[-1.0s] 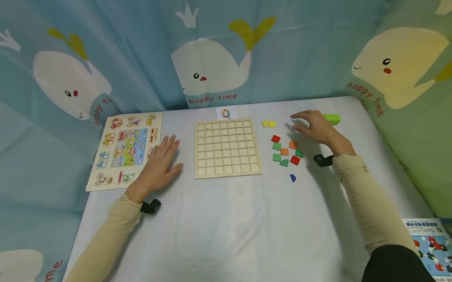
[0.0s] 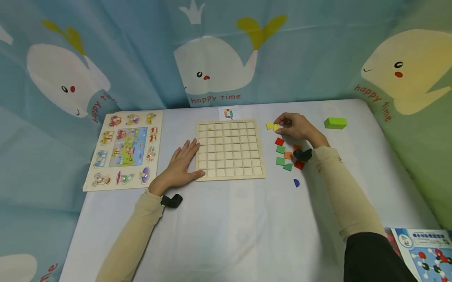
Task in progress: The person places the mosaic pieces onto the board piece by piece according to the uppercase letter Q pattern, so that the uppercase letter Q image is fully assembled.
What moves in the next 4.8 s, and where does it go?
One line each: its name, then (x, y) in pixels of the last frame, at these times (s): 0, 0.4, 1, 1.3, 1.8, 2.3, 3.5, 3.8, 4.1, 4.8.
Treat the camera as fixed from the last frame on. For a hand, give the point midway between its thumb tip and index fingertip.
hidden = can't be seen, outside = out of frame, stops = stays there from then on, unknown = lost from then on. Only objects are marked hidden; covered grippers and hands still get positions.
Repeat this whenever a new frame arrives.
yellow quarter-circle tile: (276, 128) (276, 130) (276, 126) (275, 125) (268, 121) (254, 123) (226, 128) (222, 129) (218, 131) (218, 133)
right hand: (286, 128) (286, 130) (286, 127) (285, 125) (279, 122) (264, 122) (237, 129) (233, 130) (230, 132) (229, 134)

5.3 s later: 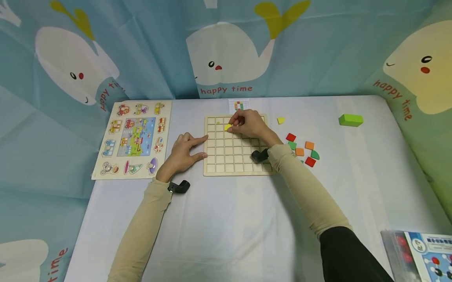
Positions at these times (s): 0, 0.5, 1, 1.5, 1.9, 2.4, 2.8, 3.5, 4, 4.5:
red square tile: (291, 137) (291, 137) (291, 137) (291, 137) (291, 137) (291, 137) (291, 137) (289, 134) (289, 130) (278, 124)
right hand: (239, 128) (239, 128) (241, 126) (276, 127) (299, 133) (303, 137) (302, 136) (302, 136) (302, 131) (289, 124)

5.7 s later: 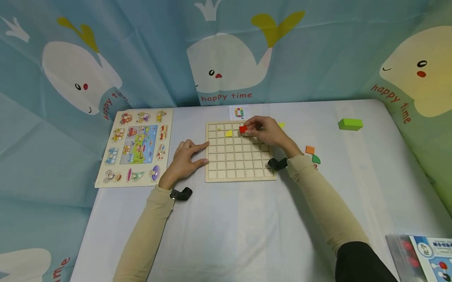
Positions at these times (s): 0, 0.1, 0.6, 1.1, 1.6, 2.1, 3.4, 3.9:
right hand: (255, 129) (253, 130) (250, 131) (248, 134) (248, 134) (249, 133) (282, 122) (292, 126)

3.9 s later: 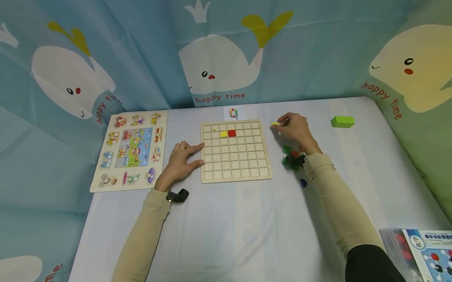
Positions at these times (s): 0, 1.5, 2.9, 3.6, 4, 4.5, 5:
yellow quarter-circle tile: (275, 124) (274, 125) (254, 126) (247, 125) (245, 127) (242, 129) (241, 131)
right hand: (285, 125) (284, 126) (262, 126) (255, 126) (254, 128) (251, 129) (250, 131)

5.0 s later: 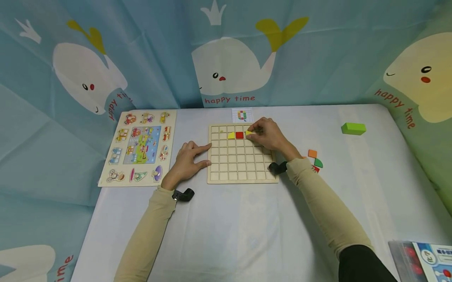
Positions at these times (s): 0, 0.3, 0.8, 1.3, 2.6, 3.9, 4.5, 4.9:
green square tile: (294, 154) (294, 154) (294, 154) (294, 154) (294, 154) (289, 149) (289, 146) (289, 145)
right hand: (258, 134) (257, 135) (258, 135) (257, 136) (299, 143) (299, 150) (299, 148) (296, 145)

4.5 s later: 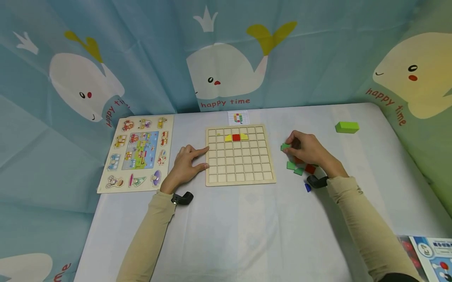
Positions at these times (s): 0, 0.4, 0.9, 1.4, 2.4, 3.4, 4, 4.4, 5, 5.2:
green square tile: (285, 146) (285, 145) (278, 142) (271, 138) (250, 139) (246, 143) stops
right hand: (295, 148) (292, 145) (288, 142) (280, 138) (261, 138) (255, 144) (257, 144) (256, 144) (267, 142) (277, 141)

